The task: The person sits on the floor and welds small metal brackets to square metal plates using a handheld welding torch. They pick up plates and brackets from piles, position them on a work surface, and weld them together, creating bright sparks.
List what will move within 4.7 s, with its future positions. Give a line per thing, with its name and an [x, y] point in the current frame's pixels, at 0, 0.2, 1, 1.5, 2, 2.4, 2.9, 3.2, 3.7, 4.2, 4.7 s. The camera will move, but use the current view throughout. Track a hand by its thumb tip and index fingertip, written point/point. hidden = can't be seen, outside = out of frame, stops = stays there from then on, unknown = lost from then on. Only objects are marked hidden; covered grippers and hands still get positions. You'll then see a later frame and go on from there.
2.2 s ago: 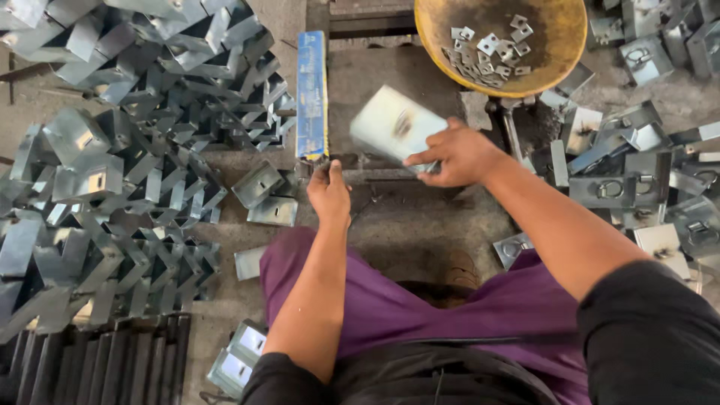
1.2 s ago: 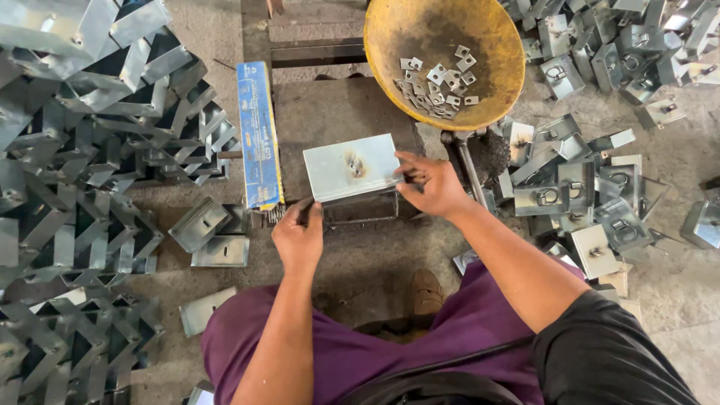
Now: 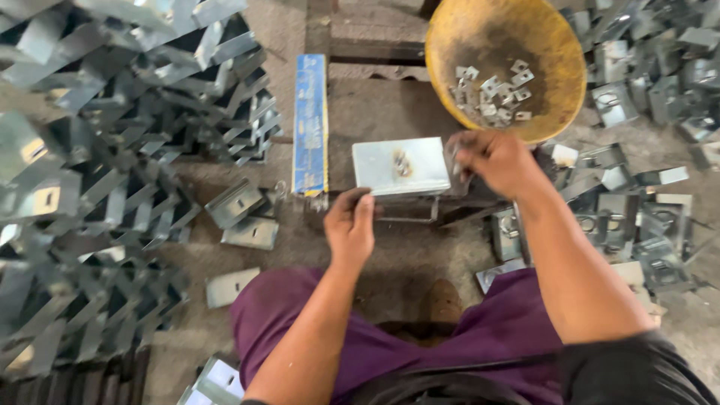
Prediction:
small metal bracket with hole: [454, 155] [402, 223] [400, 209] [401, 219] [405, 219] [384, 210] [373, 209] [372, 213] [374, 212] [376, 212] hidden
black welding electrode holder: hidden hidden hidden [643, 323] [645, 336] [685, 268] [524, 199] [450, 231] [434, 233] [430, 232] [428, 233]
left hand: [366, 197]/[369, 191] [378, 195]/[397, 195] [405, 209]/[403, 212] [403, 210]/[404, 208] [400, 216]/[401, 217] [377, 205]/[382, 208] [370, 203]/[375, 210] [369, 203]/[371, 217] [371, 201]/[373, 216] stops
right hand: [459, 154]/[456, 152] [412, 211]/[407, 198] [555, 222]/[568, 204] [659, 309]/[672, 314] [667, 327]/[635, 323] outside/[694, 241] [490, 215]/[525, 178] [433, 254]/[456, 211] [420, 259]/[441, 214] [416, 258]/[436, 214] [415, 258]/[434, 213]

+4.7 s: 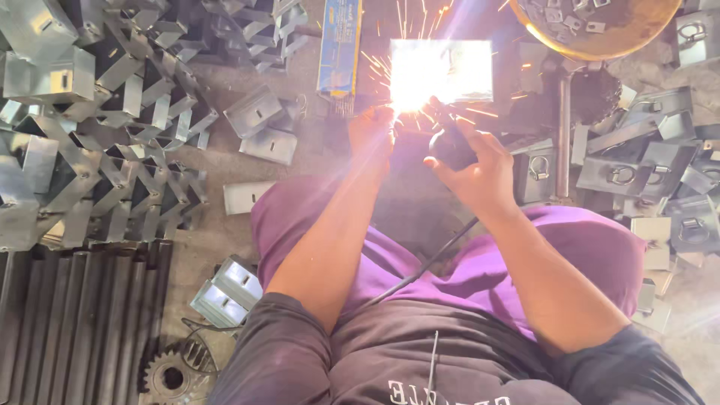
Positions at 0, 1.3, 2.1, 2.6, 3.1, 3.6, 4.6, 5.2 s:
rectangular metal box plate: [442, 71] [442, 71] [442, 71] [442, 71] [442, 71] [442, 71] [448, 71] [427, 82]
small metal bracket with hole: hidden [400, 103] [417, 102] hidden hidden hidden [396, 92] [373, 89]
black welding electrode holder: [450, 137] [502, 120] [445, 146] [423, 138] [419, 138] [424, 143] [604, 114] [596, 114]
left hand: [395, 107]/[397, 117] [396, 104]/[396, 119] [315, 86]/[316, 92] [309, 84]/[315, 90] [308, 83]/[315, 93] [308, 85]/[318, 93] [515, 100]/[510, 56] [441, 138]/[483, 93]
right hand: [430, 163]/[461, 119] [492, 119]/[497, 112] [448, 167]/[457, 132] [417, 159]/[425, 124] [415, 155]/[425, 120] [425, 148]/[439, 117] [633, 106]/[605, 108] [621, 106]/[595, 107]

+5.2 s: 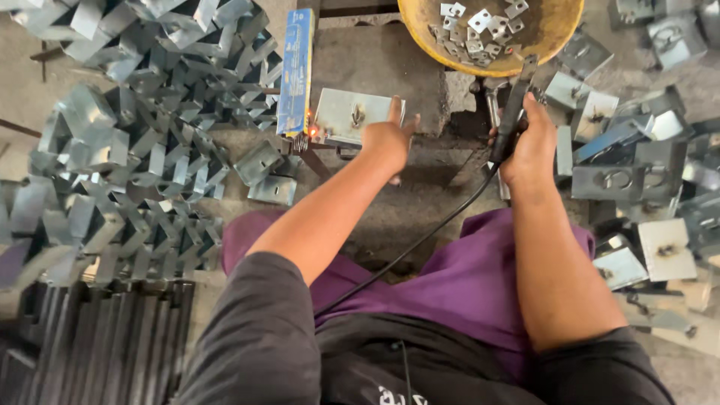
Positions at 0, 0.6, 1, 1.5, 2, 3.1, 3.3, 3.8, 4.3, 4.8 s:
rectangular metal box plate: [358, 117] [378, 109] [372, 107] [375, 119] stops
small metal bracket with hole: [318, 133] [376, 69] [384, 67] [396, 87] stops
small metal bracket with hole: hidden hidden hidden hidden hidden [312, 156] [315, 154] [324, 149] [337, 155] [339, 154]
black welding electrode holder: [512, 110] [508, 115] [471, 104] [446, 115] [442, 111] [451, 120] [450, 119] [468, 115] [408, 153] [392, 161]
left hand: [394, 160]/[421, 115] [367, 174]/[391, 160] [360, 161]/[313, 98] [345, 162]/[330, 87] [329, 142]/[331, 140] [315, 156]/[316, 151] [320, 157]/[319, 154] [326, 155]/[329, 151] [344, 159]/[345, 159] [351, 157]/[355, 171]
right hand: [532, 98]/[513, 104] [528, 100]/[513, 103] [458, 115]/[471, 99] [432, 141]/[454, 101] [429, 137]/[451, 96] [436, 143]/[463, 102] [437, 139]/[462, 100] [464, 115]/[470, 101] [405, 180]/[418, 139] [387, 190]/[400, 148]

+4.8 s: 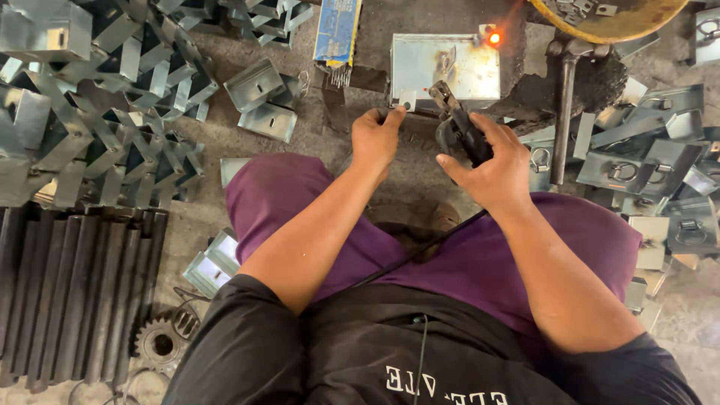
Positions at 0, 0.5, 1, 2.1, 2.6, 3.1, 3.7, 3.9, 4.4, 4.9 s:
small metal bracket with hole: [406, 102] [406, 104] [407, 105] hidden hidden [404, 107] [431, 110] stops
black welding electrode holder: [460, 127] [451, 128] [450, 129] [453, 136] [484, 112] [471, 118] [417, 146] [419, 145] [422, 142] [442, 135]
left hand: [401, 107]/[399, 124] [403, 109]/[403, 123] [404, 109]/[402, 119] [404, 111]/[403, 115] [403, 112]/[403, 123] [394, 113]/[394, 123] [330, 65]/[331, 79] [328, 65]/[328, 79] [330, 62]/[332, 73] [329, 58]/[330, 68]
right hand: [443, 159]/[475, 115] [437, 160]/[464, 117] [434, 161]/[462, 118] [436, 164]/[464, 119] [470, 135]/[481, 110] [483, 138]/[478, 94] [416, 180]/[426, 139] [419, 180]/[429, 138] [425, 177]/[434, 139] [446, 179]/[458, 142]

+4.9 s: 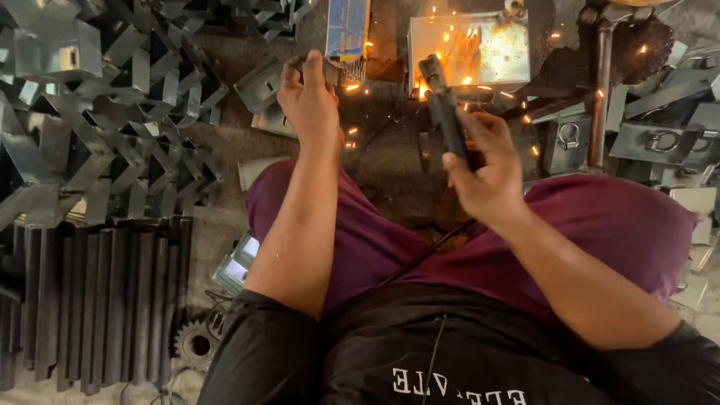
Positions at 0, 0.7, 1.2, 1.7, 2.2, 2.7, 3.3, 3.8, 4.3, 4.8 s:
rectangular metal box plate: [470, 51] [470, 51] [470, 51] [470, 51] [470, 51] [470, 51] [518, 109] hidden hidden hidden
black welding electrode holder: [443, 116] [432, 138] [430, 130] [433, 125] [604, 90] [700, 118] [699, 136] [679, 169] [660, 155] [598, 101]
left hand: [313, 53]/[317, 64] [311, 42]/[313, 58] [315, 46]/[319, 59] [319, 47]/[320, 62] [388, 88]/[394, 93] [469, 85]/[479, 98] [437, 85]/[425, 99] unknown
right hand: [454, 162]/[462, 120] [430, 157]/[441, 127] [431, 161]/[437, 116] [437, 156]/[441, 118] [610, 101]/[611, 73] outside/[686, 114] outside/[682, 140] [705, 167]/[675, 166] [629, 172]/[652, 143] [579, 120]/[625, 84]

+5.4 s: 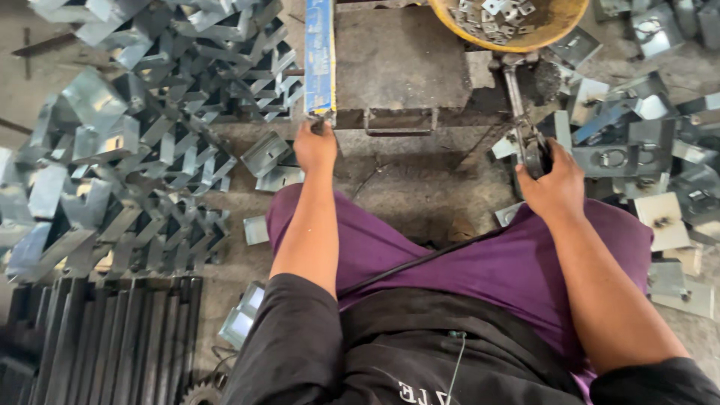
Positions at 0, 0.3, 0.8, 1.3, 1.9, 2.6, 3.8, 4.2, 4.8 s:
black welding electrode holder: [532, 153] [534, 150] [524, 145] [517, 153] [514, 154] [511, 147] [521, 185] [635, 298] [590, 346]
thin welding rod: hidden hidden [333, 149] [287, 230] [472, 148] [471, 147] [471, 113] [680, 197] hidden
left hand: [326, 122]/[316, 125] [331, 121]/[324, 127] [339, 184]/[325, 188] [245, 176]/[248, 172] [450, 171]/[448, 166] [454, 163]/[454, 159] [409, 110]/[407, 102] [489, 205]/[494, 191] [408, 199]/[403, 183]
right hand: [520, 165]/[547, 139] [519, 166]/[546, 137] [508, 165]/[529, 135] [500, 169]/[521, 139] [506, 173]/[520, 146] [504, 168]/[516, 142] [532, 189]/[514, 177] [667, 295]/[629, 294] [662, 309]/[658, 318]

